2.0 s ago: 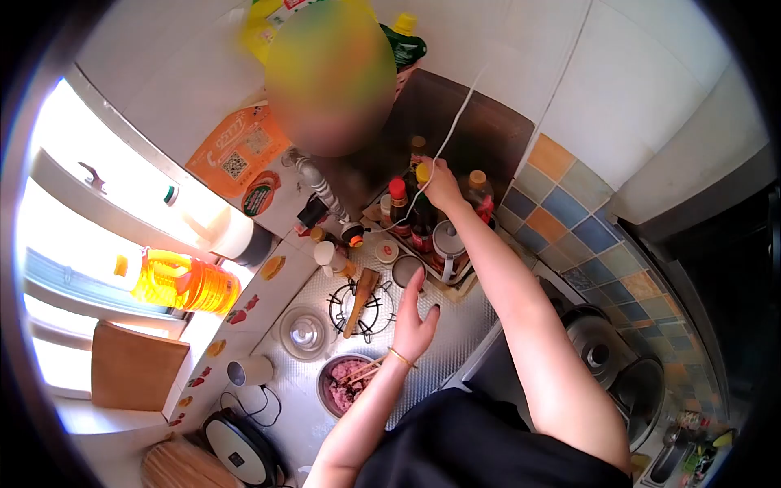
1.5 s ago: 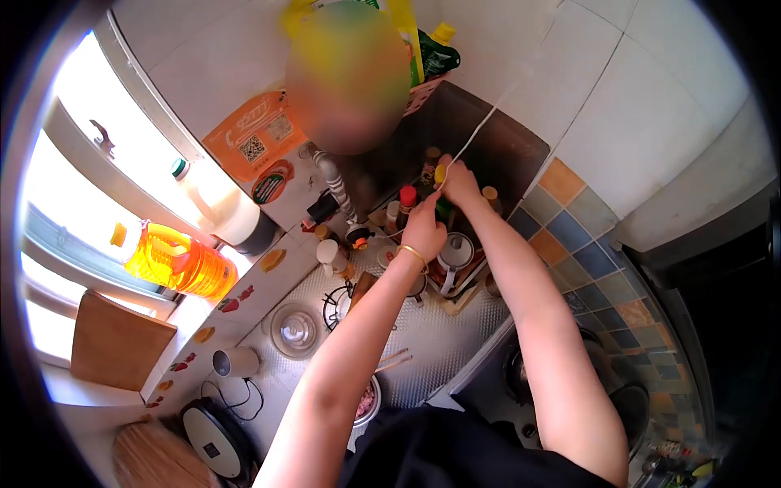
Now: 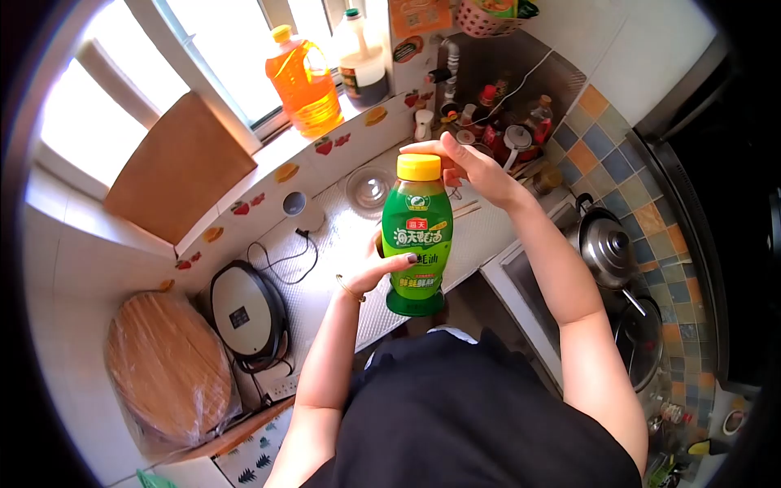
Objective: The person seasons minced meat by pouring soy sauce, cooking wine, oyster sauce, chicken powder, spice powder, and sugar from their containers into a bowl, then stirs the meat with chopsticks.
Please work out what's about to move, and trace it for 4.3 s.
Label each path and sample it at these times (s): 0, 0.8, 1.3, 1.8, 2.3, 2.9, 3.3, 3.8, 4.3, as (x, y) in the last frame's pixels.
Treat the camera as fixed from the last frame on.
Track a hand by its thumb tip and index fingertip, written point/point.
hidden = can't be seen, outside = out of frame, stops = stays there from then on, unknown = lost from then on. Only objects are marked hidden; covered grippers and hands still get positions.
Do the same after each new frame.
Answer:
green oyster sauce bottle with yellow cap: (417, 238) (398, 257) (390, 243) (395, 234) (379, 231) (409, 222) (452, 225) (428, 207) (412, 194)
left hand: (414, 259)/(413, 224) (395, 285)/(391, 242) (403, 272)/(382, 229) (405, 265)/(382, 229) (394, 247)/(367, 227) (390, 225)/(405, 212) (436, 236)/(465, 241) (392, 238)/(380, 205) (412, 225)/(402, 202)
right hand: (446, 134)/(408, 156) (425, 168)/(393, 176) (390, 209)/(397, 183) (401, 213)/(410, 181) (392, 249)/(418, 192) (435, 283)/(439, 242) (448, 234)/(458, 219) (432, 227)/(434, 195) (417, 227)/(415, 192)

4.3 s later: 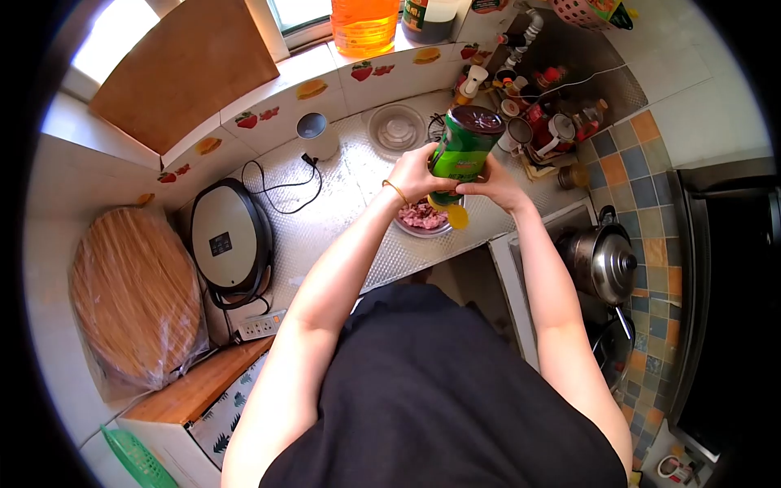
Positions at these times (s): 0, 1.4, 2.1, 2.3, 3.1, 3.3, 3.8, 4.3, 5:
green oyster sauce bottle with yellow cap: (461, 151) (451, 142) (452, 143) (452, 141) (467, 141) (478, 151) (480, 171) (467, 197) (479, 186)
left hand: (454, 186)/(447, 156) (440, 169)/(431, 145) (439, 168)/(431, 144) (441, 167)/(434, 142) (453, 168)/(446, 123) (454, 157)/(452, 126) (419, 182)/(437, 142) (459, 217)/(477, 170) (483, 207)/(466, 159)
right hand: (458, 189)/(463, 150) (448, 162)/(451, 142) (448, 163)/(449, 143) (448, 162)/(451, 141) (460, 163)/(463, 142) (480, 159)/(476, 149) (502, 170)/(471, 168) (480, 187)/(454, 218) (493, 164)/(518, 115)

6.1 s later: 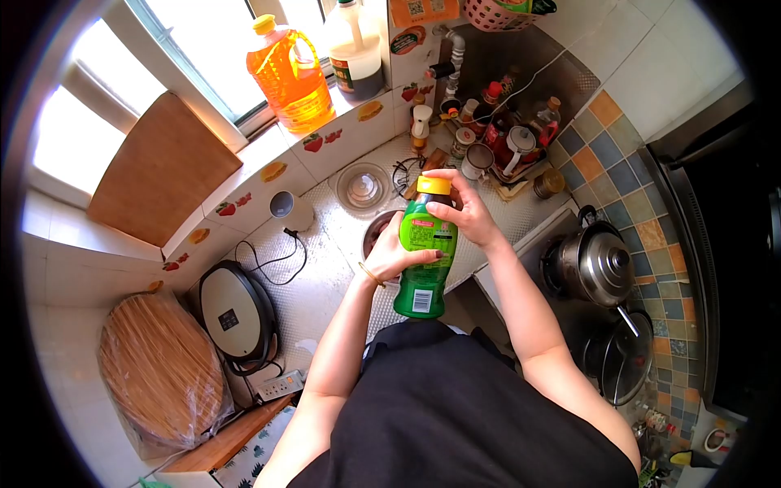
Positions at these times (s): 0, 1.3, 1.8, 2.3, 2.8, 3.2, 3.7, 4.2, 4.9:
green oyster sauce bottle with yellow cap: (426, 250) (574, 73) (542, 77) (515, 103) (505, 107) (511, 104) (510, 111) stops
left hand: (435, 256)/(420, 221) (567, 80)/(567, 55) (530, 91)/(535, 66) (521, 107)/(520, 83) (514, 112)/(517, 93) (522, 110)/(524, 92) (541, 92)/(547, 65) outside outside
right hand: (431, 209)/(428, 177) (599, 72)/(618, 56) (554, 75)/(562, 55) (534, 97)/(529, 77) (519, 92)/(517, 91) (531, 92)/(530, 85) (560, 45)/(555, 32) outside outside

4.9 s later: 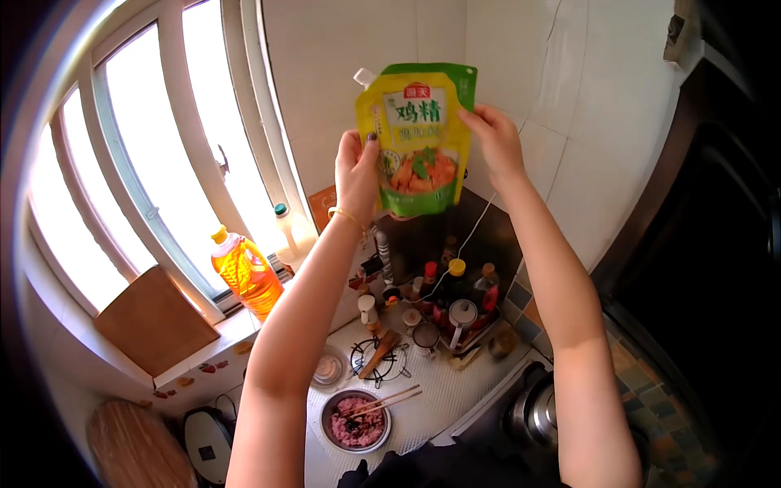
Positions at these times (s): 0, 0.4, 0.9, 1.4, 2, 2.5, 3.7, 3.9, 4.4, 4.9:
yellow and green chicken powder pouch: (416, 138) (393, 330) (360, 451) (362, 474) (376, 470) (390, 459) (391, 454) (389, 455) (389, 453) (383, 448)
left hand: (373, 137)/(377, 137) (339, 330)/(347, 323) (300, 439)/(301, 420) (317, 444)/(321, 438) (333, 449)/(335, 434) (341, 445)/(347, 445) (372, 452)/(382, 455) (373, 451)/(381, 455) (369, 458)/(365, 456) (330, 448)/(339, 442)
right hand: (464, 112)/(460, 115) (411, 370)/(409, 320) (375, 450)/(367, 444) (378, 471)/(374, 468) (391, 465)/(390, 465) (396, 455)/(397, 455) (392, 450)/(391, 452) (390, 451)/(390, 452) (395, 452)/(393, 450) (382, 452)/(379, 439)

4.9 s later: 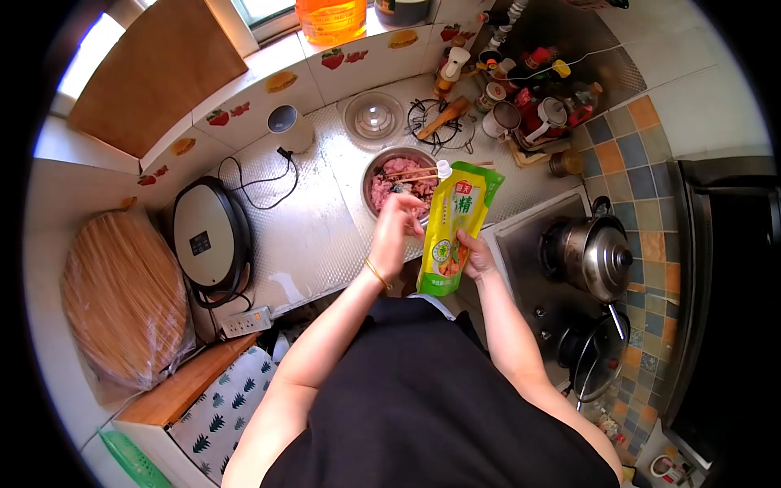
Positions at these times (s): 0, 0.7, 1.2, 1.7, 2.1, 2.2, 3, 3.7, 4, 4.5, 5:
yellow and green chicken powder pouch: (455, 227) (463, 218) (471, 215) (484, 226) (534, 246) (536, 252) (498, 257) (503, 244) (510, 243) (577, 189) (618, 125)
left hand: (405, 214)/(417, 207) (402, 149)/(414, 145) (412, 148)/(414, 148) (441, 154)/(446, 148) (526, 233)/(535, 185) (530, 241)/(540, 184) (495, 240)/(517, 153) (499, 229)/(512, 143) (506, 226)/(520, 143) (572, 173)/(578, 113) (643, 102)/(637, 78)
right hand: (458, 232)/(450, 216) (470, 231)/(467, 219) (481, 227)/(479, 215) (490, 235)/(487, 221) (581, 283)/(585, 227) (588, 274)/(601, 224) (514, 222)/(519, 210) (517, 199)/(519, 192) (521, 203)/(522, 194) (625, 223)/(587, 158) (568, 147)/(591, 123)

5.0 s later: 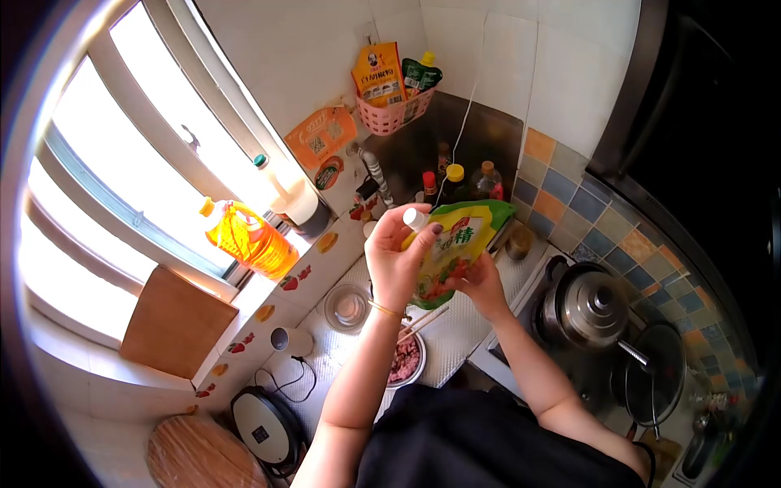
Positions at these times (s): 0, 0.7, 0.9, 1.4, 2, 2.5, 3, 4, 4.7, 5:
yellow and green chicken powder pouch: (455, 249) (400, 28) (389, 41) (378, 58) (379, 65) (382, 89) stops
small white and orange spice shaker: (420, 203) (420, 203) (420, 203) (420, 203) (420, 203) (420, 203) (420, 203) hidden (394, 224) (370, 343)
left hand: (438, 229)/(425, 207) (374, 75)/(372, 61) (366, 81)/(363, 76) (364, 93)/(350, 75) (386, 105)/(383, 92) (390, 233)/(392, 214) (408, 311)/(407, 293) (402, 290)/(403, 277) (400, 311)/(388, 293) (394, 357)/(351, 336)
right hand: (446, 284)/(460, 242) (414, 53)/(439, 37) (406, 61)/(428, 41) (406, 82)/(416, 58) (404, 101)/(410, 90) (451, 245)/(452, 234) (430, 239)/(423, 229) (412, 199)/(411, 191) (396, 223)/(399, 203) (372, 345)/(371, 321)

